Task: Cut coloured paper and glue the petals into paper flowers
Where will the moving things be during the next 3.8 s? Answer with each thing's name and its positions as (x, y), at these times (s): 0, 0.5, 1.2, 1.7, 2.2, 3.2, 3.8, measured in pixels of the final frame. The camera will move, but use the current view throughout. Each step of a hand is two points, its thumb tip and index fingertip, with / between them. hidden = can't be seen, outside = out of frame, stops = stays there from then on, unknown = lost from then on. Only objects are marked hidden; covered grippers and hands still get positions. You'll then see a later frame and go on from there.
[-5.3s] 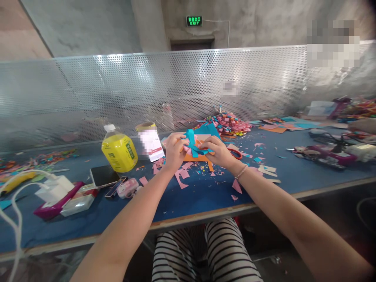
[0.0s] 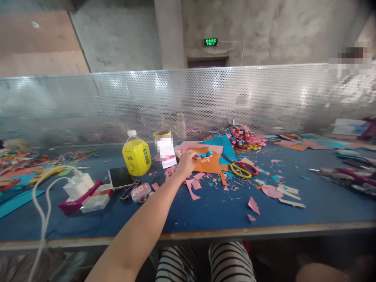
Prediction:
pink, blue and orange paper flower: (204, 156) (206, 157) (205, 154) (206, 157) (207, 158) (201, 167) hidden
small orange paper petal strip: hidden hidden hidden hidden hidden (224, 176) (214, 159)
left hand: (196, 159)/(199, 159) (197, 160)/(200, 159) (202, 157)/(199, 156) (206, 160)/(203, 155) (205, 158)/(202, 150) (200, 161)/(195, 157) (213, 162)/(212, 161)

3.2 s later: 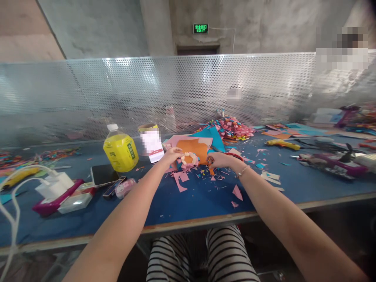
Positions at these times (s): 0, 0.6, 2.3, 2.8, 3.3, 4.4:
yellow hot glue gun: (282, 144) (282, 144) (282, 144) (277, 135) (256, 109) (211, 150)
small orange paper petal strip: (211, 168) (200, 152) (194, 150) (182, 144) (182, 149) (192, 157)
left hand: (187, 154)/(183, 151) (199, 155)/(198, 153) (200, 152)/(199, 155) (188, 148)/(181, 145) (189, 149)/(183, 147) (190, 160)/(188, 155)
right hand: (212, 169)/(208, 164) (200, 154)/(202, 151) (292, 145)/(294, 142) (280, 138)/(277, 137) (241, 119)/(242, 116) (214, 155)/(215, 153)

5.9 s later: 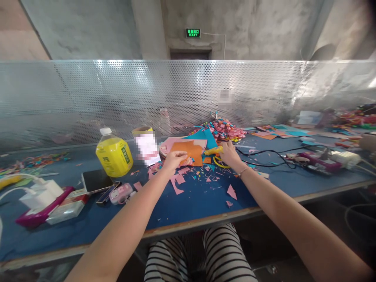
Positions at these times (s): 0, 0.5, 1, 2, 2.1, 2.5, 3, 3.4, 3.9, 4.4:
yellow hot glue gun: (216, 150) (225, 154) stops
small orange paper petal strip: (187, 158) (191, 161) (193, 159) (198, 155) (198, 154) (198, 155) (197, 155) (197, 156) (200, 154) (201, 155)
left hand: (189, 157)/(187, 154) (195, 156)/(191, 155) (196, 154)/(192, 152) (197, 156)/(195, 156) (197, 156)/(196, 156) (198, 156)/(198, 157) (198, 158)/(199, 158) (198, 158)/(199, 158) (199, 157)/(197, 158) (202, 159)/(199, 159)
right hand: (220, 152)/(218, 144) (192, 167)/(190, 166) (194, 164)/(192, 165) (197, 154)/(200, 154) (197, 154)/(200, 154) (197, 154)/(200, 149) (196, 155)/(199, 156) (195, 157)/(200, 157) (200, 154)/(202, 155) (201, 152)/(203, 155)

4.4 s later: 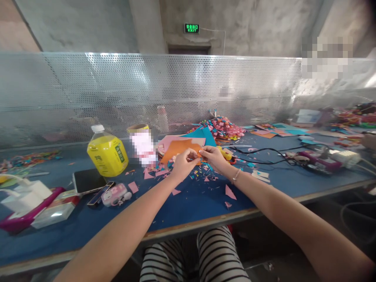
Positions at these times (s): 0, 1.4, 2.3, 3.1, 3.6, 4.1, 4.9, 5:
yellow hot glue gun: (225, 154) (218, 150) (210, 140) (209, 139) (208, 140) (251, 137) (251, 147) (251, 147)
small orange paper petal strip: (199, 154) (188, 154) (190, 151) (190, 151) (190, 149) (187, 147) (201, 145) (201, 145)
left hand: (200, 159)/(197, 158) (192, 153)/(188, 155) (194, 155)/(192, 155) (193, 155)/(190, 156) (193, 153)/(189, 154) (190, 152)/(188, 150) (200, 165)/(200, 148) (200, 165)/(201, 149)
right hand: (199, 152)/(201, 154) (214, 151)/(221, 153) (212, 145)/(215, 140) (214, 145)/(215, 140) (214, 146)/(215, 142) (249, 144)/(256, 142) (200, 149)/(203, 145) (200, 148)/(204, 146)

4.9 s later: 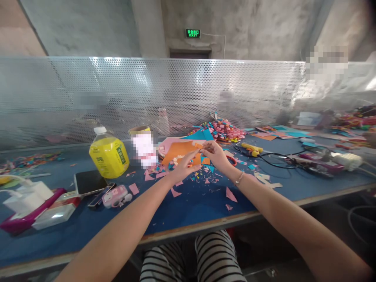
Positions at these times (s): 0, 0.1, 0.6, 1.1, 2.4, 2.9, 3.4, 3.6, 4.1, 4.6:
pink, blue and orange paper flower: (178, 163) (178, 163) (178, 163) hidden (185, 160) (179, 150) (183, 148) (184, 148) stops
small orange paper petal strip: (202, 146) (202, 147) (204, 143) (201, 139) (206, 137) (206, 140) (195, 152) hidden hidden hidden
left hand: (201, 167)/(201, 150) (201, 167)/(202, 151) (190, 159)/(192, 153) unknown
right hand: (201, 151)/(204, 146) (201, 149)/(204, 148) (206, 146)/(210, 148) (201, 142)/(205, 143) (208, 141)/(210, 143) (207, 143)/(211, 144) (193, 154)/(197, 154) (193, 153)/(195, 152) stops

